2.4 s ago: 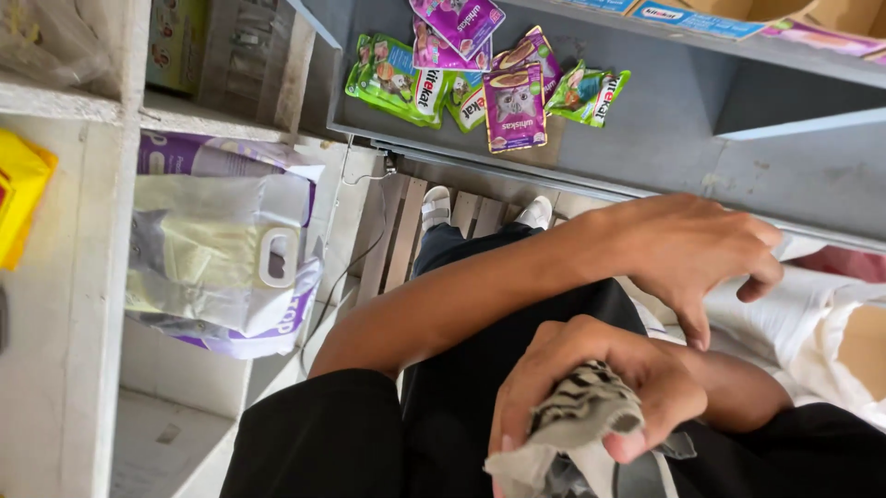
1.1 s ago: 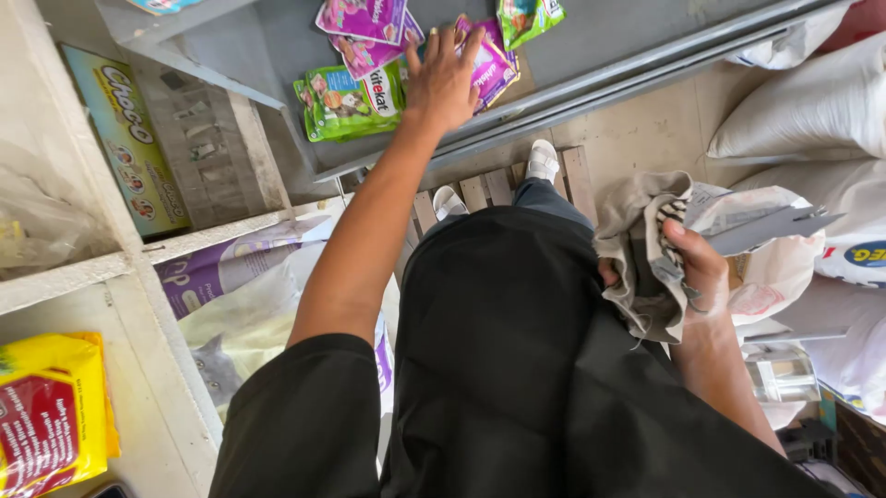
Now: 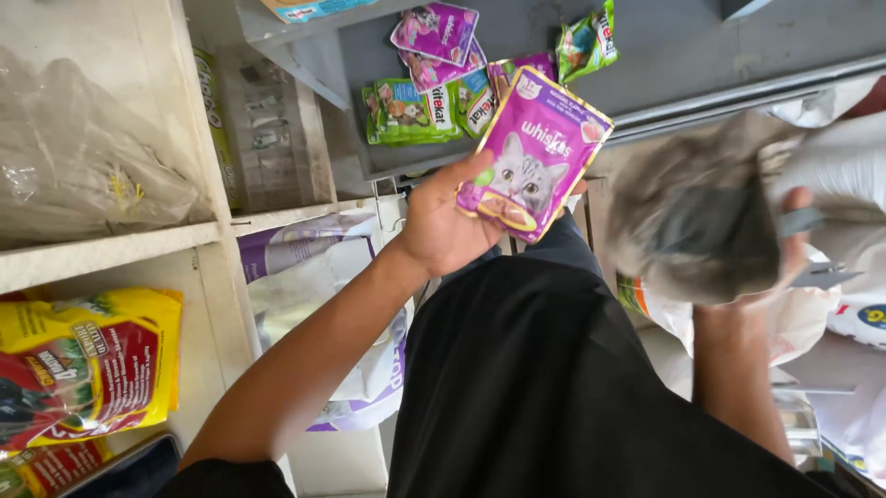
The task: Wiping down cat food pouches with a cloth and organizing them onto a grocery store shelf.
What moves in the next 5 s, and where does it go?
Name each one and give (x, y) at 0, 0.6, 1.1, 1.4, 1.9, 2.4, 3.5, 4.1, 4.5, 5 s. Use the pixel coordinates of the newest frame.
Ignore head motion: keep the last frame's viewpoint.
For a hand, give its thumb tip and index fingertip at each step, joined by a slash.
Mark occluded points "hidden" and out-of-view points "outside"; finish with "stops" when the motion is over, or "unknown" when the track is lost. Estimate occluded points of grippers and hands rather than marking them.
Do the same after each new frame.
striped grey cloth: (699, 214) (594, 270) (469, 193) (447, 183) (452, 110) (422, 147) (430, 100) (490, 120) (557, 87) (512, 113)
purple Whiskas pouch: (534, 152) (510, 154) (488, 110) (455, 91) (393, 118) (391, 58) (384, 167) (423, 104) (508, 51) (525, 15)
left hand: (490, 156)/(535, 140) (465, 163)/(532, 143) (408, 157)/(486, 144) (391, 149)/(467, 140) (375, 143)/(452, 109) (362, 142)/(422, 109) (367, 132)/(445, 98) (387, 139)/(484, 117) (444, 100)/(538, 89) (438, 102)/(515, 85)
right hand: (762, 196)/(694, 170) (588, 244)/(599, 229) (472, 249)/(465, 170) (443, 245)/(426, 169) (444, 184)/(434, 97) (429, 216)/(393, 141) (435, 179)/(408, 95) (489, 200)/(470, 114) (532, 167)/(544, 78) (498, 179)/(486, 94)

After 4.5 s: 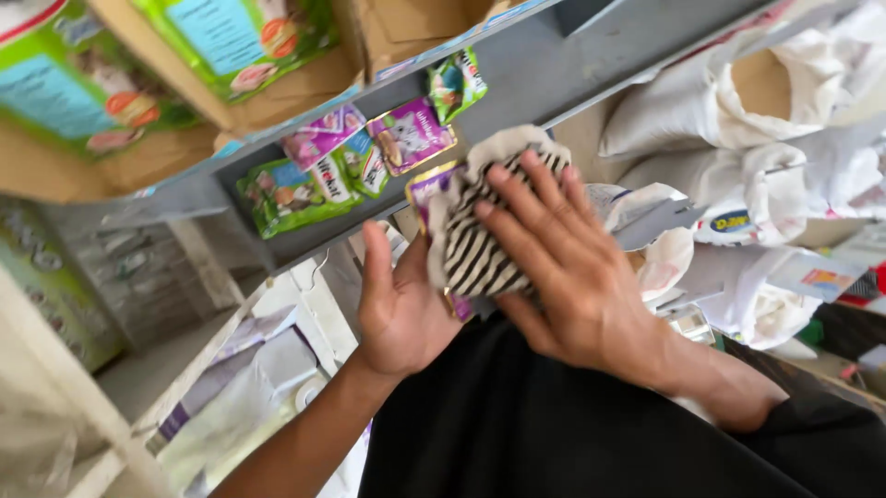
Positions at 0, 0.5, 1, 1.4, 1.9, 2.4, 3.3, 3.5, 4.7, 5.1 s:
striped grey cloth: (494, 214) (456, 252) (472, 200) (456, 238) (455, 187) (440, 254) (445, 245) (448, 213) (452, 217) (452, 269)
purple Whiskas pouch: (440, 208) (457, 167) (458, 299) (451, 292) (443, 284) (429, 174) (470, 151) (465, 153) (429, 165) (437, 173)
left hand: (369, 236)/(468, 204) (361, 236)/(441, 200) (353, 245)/(444, 196) (365, 237)/(458, 200) (361, 218)/(462, 173) (342, 230)/(431, 191) (374, 228)/(451, 194) (377, 226)/(463, 193) (355, 221)/(443, 185) (352, 221)/(448, 194)
right hand: (491, 297)/(480, 213) (460, 319)/(424, 244) (468, 290)/(446, 201) (465, 311)/(430, 234) (456, 272)/(428, 187) (467, 310)/(426, 234) (454, 316)/(404, 252) (453, 302)/(413, 229) (466, 300)/(429, 224) (469, 329)/(424, 266)

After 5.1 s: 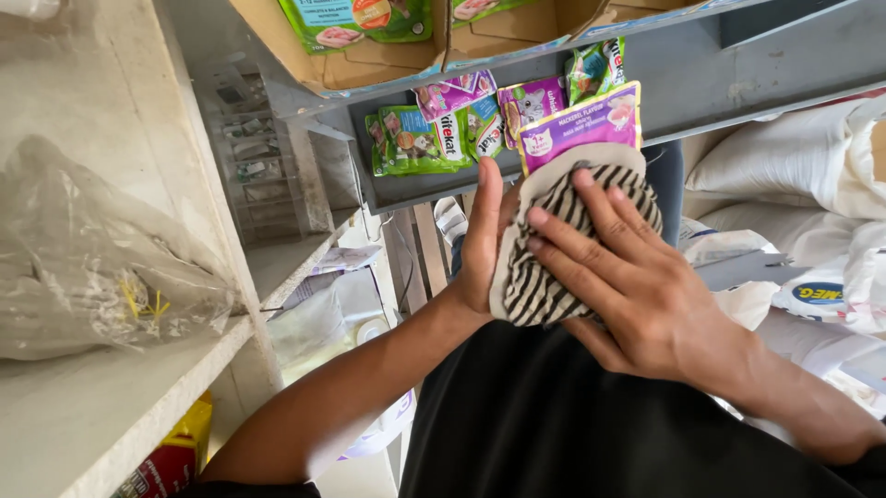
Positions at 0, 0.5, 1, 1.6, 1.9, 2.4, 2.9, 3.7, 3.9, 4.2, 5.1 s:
striped grey cloth: (570, 238) (591, 195) (554, 245) (564, 236) (561, 246) (623, 181) (567, 234) (594, 199) (606, 184) (611, 185) (680, 192)
purple Whiskas pouch: (584, 138) (543, 136) (533, 136) (533, 134) (538, 137) (541, 151) (607, 146) (590, 138) (553, 280) (558, 280) (586, 209)
left hand: (480, 168)/(588, 162) (475, 156)/(556, 129) (470, 150)/(528, 115) (472, 151)/(534, 117) (477, 151)/(547, 125) (486, 144)/(557, 113) (506, 178)/(599, 174) (490, 165)/(603, 160) (501, 171)/(610, 154) (505, 171)/(615, 150) (502, 158)/(583, 148)
right hand: (567, 302)/(546, 227) (580, 281)/(567, 205) (568, 307)/(550, 231) (579, 294)/(554, 222) (570, 304)/(544, 235) (626, 236)/(617, 170) (561, 295)/(550, 213) (562, 276)/(568, 187) (579, 254)/(588, 165) (585, 255)/(593, 168) (640, 208)/(647, 190)

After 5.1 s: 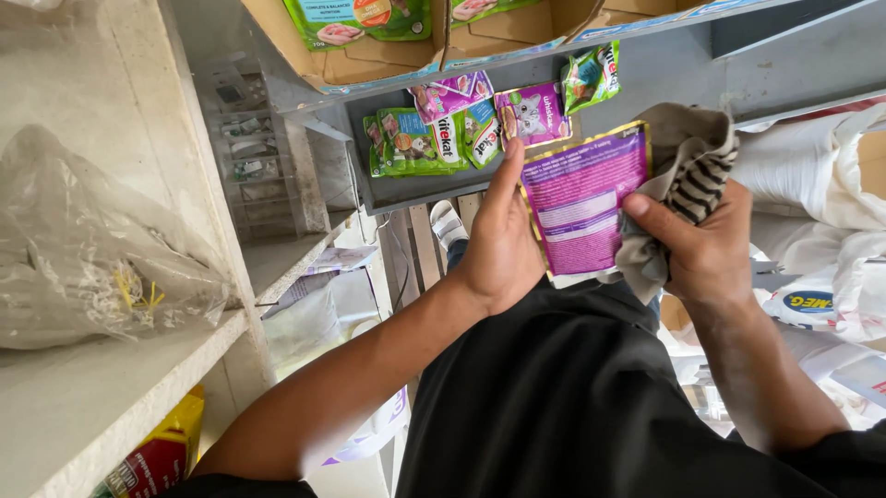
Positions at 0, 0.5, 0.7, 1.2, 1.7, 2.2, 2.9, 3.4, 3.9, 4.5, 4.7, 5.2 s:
striped grey cloth: (681, 187) (666, 227) (611, 178) (580, 227) (605, 183) (597, 200) (607, 184) (605, 198) (577, 237) (573, 245) (607, 209) (605, 213)
purple Whiskas pouch: (588, 202) (590, 182) (556, 169) (619, 136) (589, 150) (561, 163) (559, 163) (575, 147) (569, 141) (546, 138) (551, 139) (586, 177)
left hand: (506, 149)/(586, 141) (495, 151)/(606, 149) (499, 150)/(610, 143) (498, 166)/(599, 162) (492, 165)/(603, 160) (488, 165)/(602, 169) (499, 159)/(609, 154) (482, 151)/(598, 141) (472, 145)/(571, 118) (452, 141)/(549, 109) (456, 136)/(564, 110) (510, 174)/(615, 185)
right hand: (642, 203)/(648, 185) (638, 275)/(615, 214) (597, 247)/(592, 164) (567, 287)/(559, 198) (579, 271)/(587, 175) (586, 276)/(593, 182) (585, 263)/(592, 171) (592, 272)/(589, 185) (579, 300)/(554, 222) (573, 304)/(555, 232) (615, 274)/(591, 200) (583, 277)/(594, 204)

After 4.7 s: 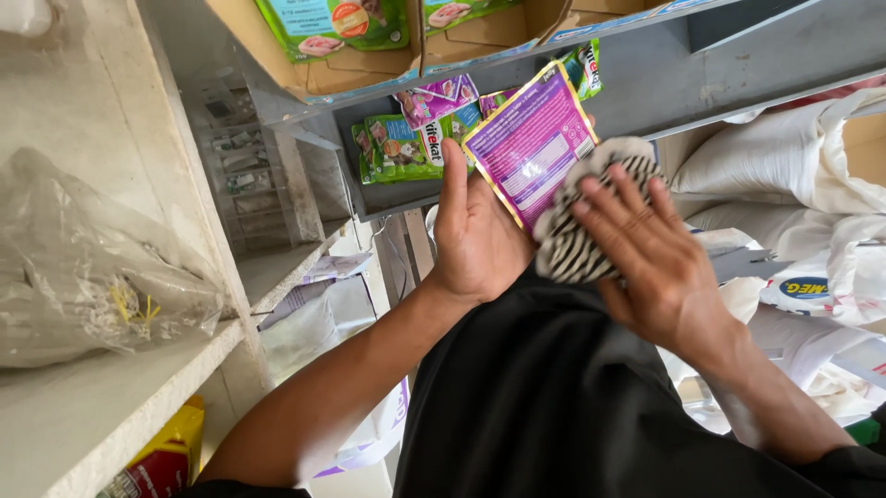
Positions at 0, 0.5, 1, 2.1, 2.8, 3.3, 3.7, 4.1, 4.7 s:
striped grey cloth: (595, 210) (592, 214) (661, 214) outside outside outside outside (831, 164) (727, 242)
purple Whiskas pouch: (534, 147) (571, 181) (607, 214) outside outside outside outside outside hidden
left hand: (442, 149)/(545, 118) (498, 182)/(601, 187) (528, 184)/(659, 193) outside outside outside outside outside (506, 175)/(488, 165)
right hand: (608, 274)/(579, 203) (575, 279)/(580, 207) (632, 284)/(660, 203) outside outside outside outside (851, 146)/(830, 127) (744, 231)/(721, 210)

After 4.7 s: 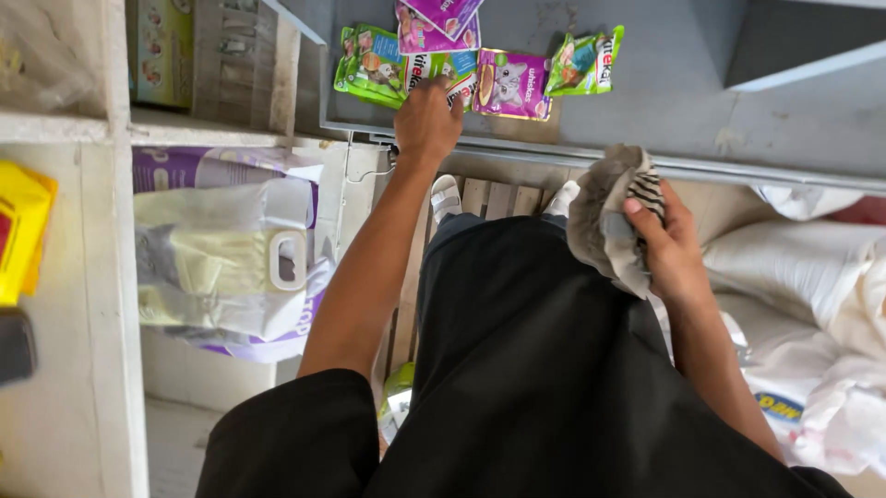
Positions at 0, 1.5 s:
striped grey cloth: (616, 219) (534, 191)
purple Whiskas pouch: (514, 84) (611, 161)
left hand: (458, 100)/(446, 86) (482, 183)/(528, 162)
right hand: (632, 208)/(624, 184) (500, 236)/(517, 183)

